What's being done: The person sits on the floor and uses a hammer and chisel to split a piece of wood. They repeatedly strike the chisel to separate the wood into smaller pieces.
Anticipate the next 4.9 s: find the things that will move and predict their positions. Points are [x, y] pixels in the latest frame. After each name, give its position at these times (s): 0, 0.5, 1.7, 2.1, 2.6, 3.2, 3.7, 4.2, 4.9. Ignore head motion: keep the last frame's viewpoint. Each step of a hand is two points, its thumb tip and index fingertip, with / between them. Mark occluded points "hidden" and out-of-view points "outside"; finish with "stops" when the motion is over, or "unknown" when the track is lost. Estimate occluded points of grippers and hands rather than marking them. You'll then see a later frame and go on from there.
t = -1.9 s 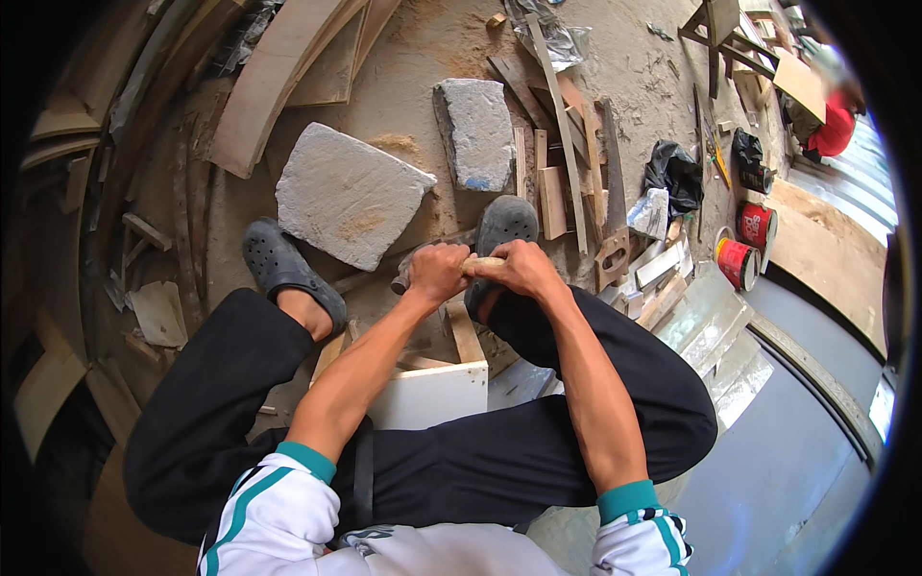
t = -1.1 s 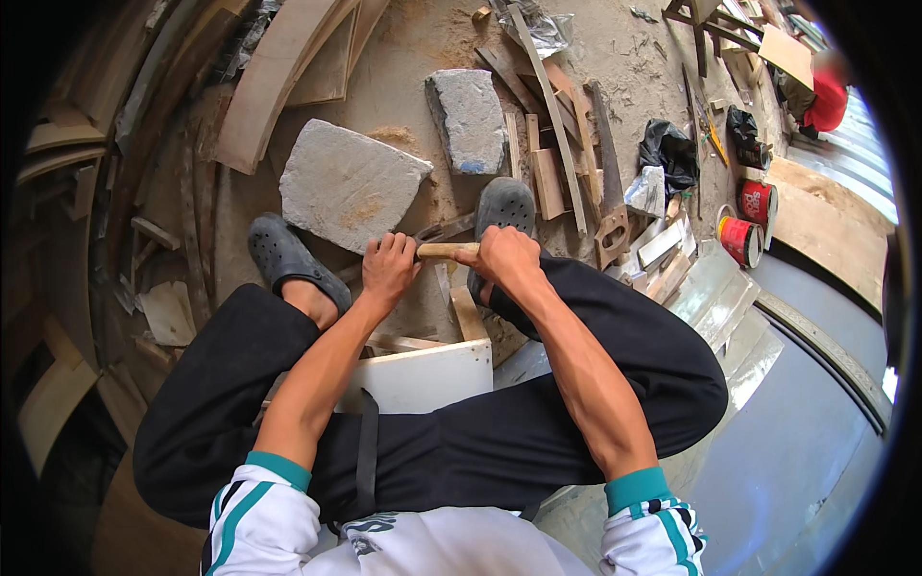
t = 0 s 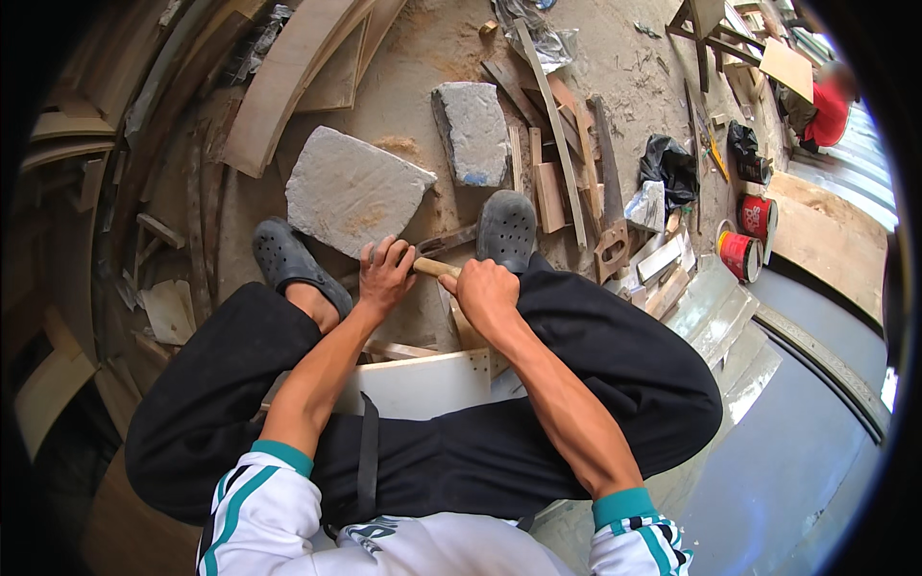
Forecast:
claw hammer with wooden handle: [428, 266] [433, 262] [443, 270] [428, 279] [425, 276] [370, 290] [338, 268] [332, 261] [385, 246]
left hand: [412, 276]/[412, 252] [422, 274]/[422, 251] [463, 274]/[449, 273] [451, 283]/[444, 275] [445, 283]/[439, 273] [402, 283]/[400, 271] [339, 245]/[337, 263] [322, 236]/[317, 261] [388, 218]/[377, 239]
right hand: [443, 284]/[471, 281] [453, 272]/[492, 269] [503, 200]/[491, 184] [445, 217]/[447, 194] [443, 216]/[460, 176] [376, 233]/[380, 196] [428, 252]/[422, 236] [411, 261]/[404, 258] [615, 143]/[611, 147]

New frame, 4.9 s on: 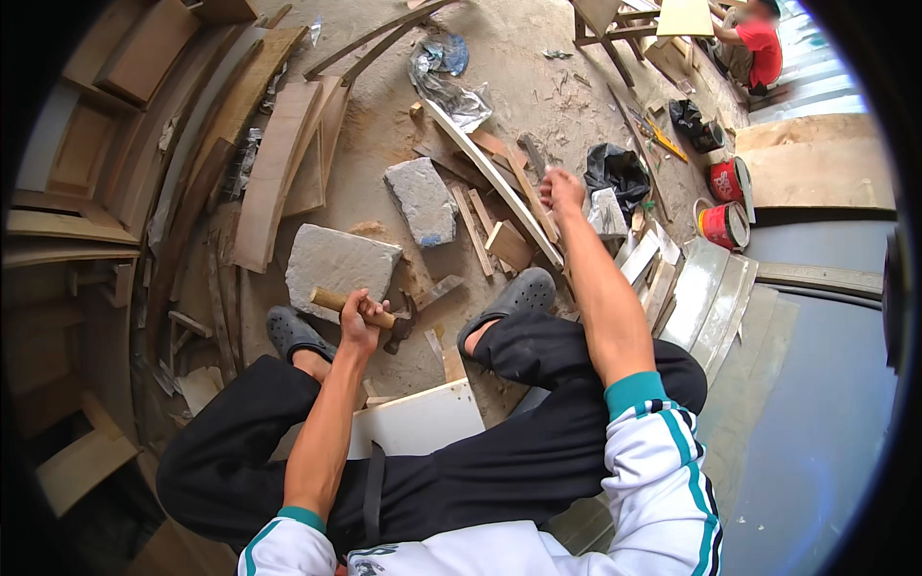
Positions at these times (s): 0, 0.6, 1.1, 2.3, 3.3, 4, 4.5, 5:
claw hammer with wooden handle: [367, 311] [409, 322] [429, 354] [460, 329] stops
long dark wooden strip: [411, 307] [411, 307] [411, 307] [398, 323] [319, 306] [309, 306] [293, 264] [311, 289]
left hand: [364, 287]/[360, 307] [420, 317]/[411, 326] [418, 357]/[423, 346] [350, 332]/[358, 336] [279, 323]/[275, 300] [274, 314]/[250, 293] [300, 286]/[253, 272] [280, 281]/[255, 256]
right hand: [545, 167]/[545, 172] [407, 308]/[419, 339] [408, 333]/[410, 346] [444, 323]/[448, 330] [442, 318]/[447, 327] [439, 320]/[444, 329] [439, 321]/[445, 332] [433, 325]/[443, 332]

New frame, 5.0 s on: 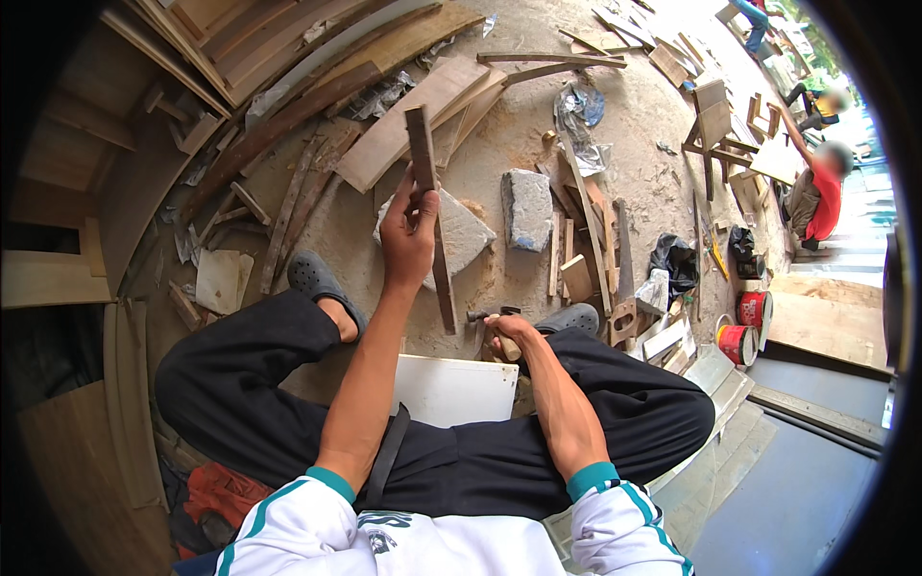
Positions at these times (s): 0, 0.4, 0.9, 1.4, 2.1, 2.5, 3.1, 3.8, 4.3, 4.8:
claw hammer with wooden handle: [503, 331] [511, 265] [573, 186] [563, 203] [572, 229] [543, 263] [514, 262] [494, 240] [478, 235] [472, 234]
long dark wooden strip: [432, 223] [437, 234] [469, 231] [454, 259] [449, 243] [438, 247] [394, 232] [409, 191] [403, 194] [399, 195]
left hand: [434, 196]/[418, 164] [422, 182]/[436, 167] [471, 178]/[495, 184] [463, 197]/[495, 185] [494, 213]/[486, 221] [454, 243]/[440, 221] [319, 195]/[340, 207] [424, 151]/[418, 169] [400, 147]/[411, 173] [392, 150]/[401, 170]
right hand: [484, 318]/[489, 328] [491, 262]/[494, 264] [542, 170]/[548, 167] [527, 198]/[541, 181] [551, 211]/[561, 209] [529, 247]/[534, 249] [499, 246]/[502, 249] [481, 250]/[492, 234] [468, 247]/[479, 222] [460, 246]/[472, 222]

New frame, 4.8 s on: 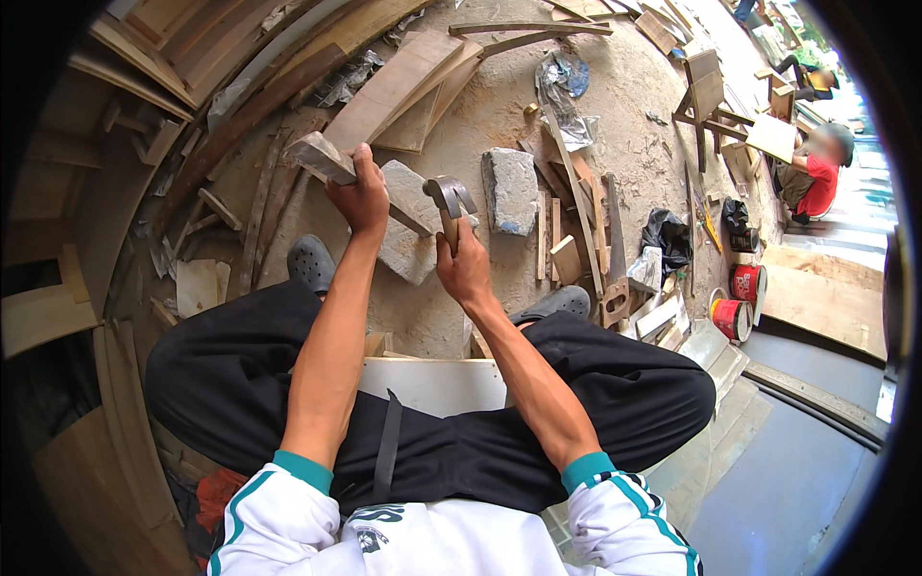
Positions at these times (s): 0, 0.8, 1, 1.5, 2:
claw hammer with wooden handle: [454, 226] [443, 232] [427, 234] [430, 223] [443, 217]
long dark wooden strip: [372, 192] [343, 223] [338, 213] stops
left hand: [359, 145]/[371, 166] [262, 196]/[279, 208] [275, 180]/[289, 195] [284, 175]/[294, 192] [284, 177]/[293, 195]
right hand: [442, 240]/[454, 213] [432, 238]/[444, 231] [421, 241]/[432, 226] [427, 240]/[437, 224] [432, 222]/[447, 211]

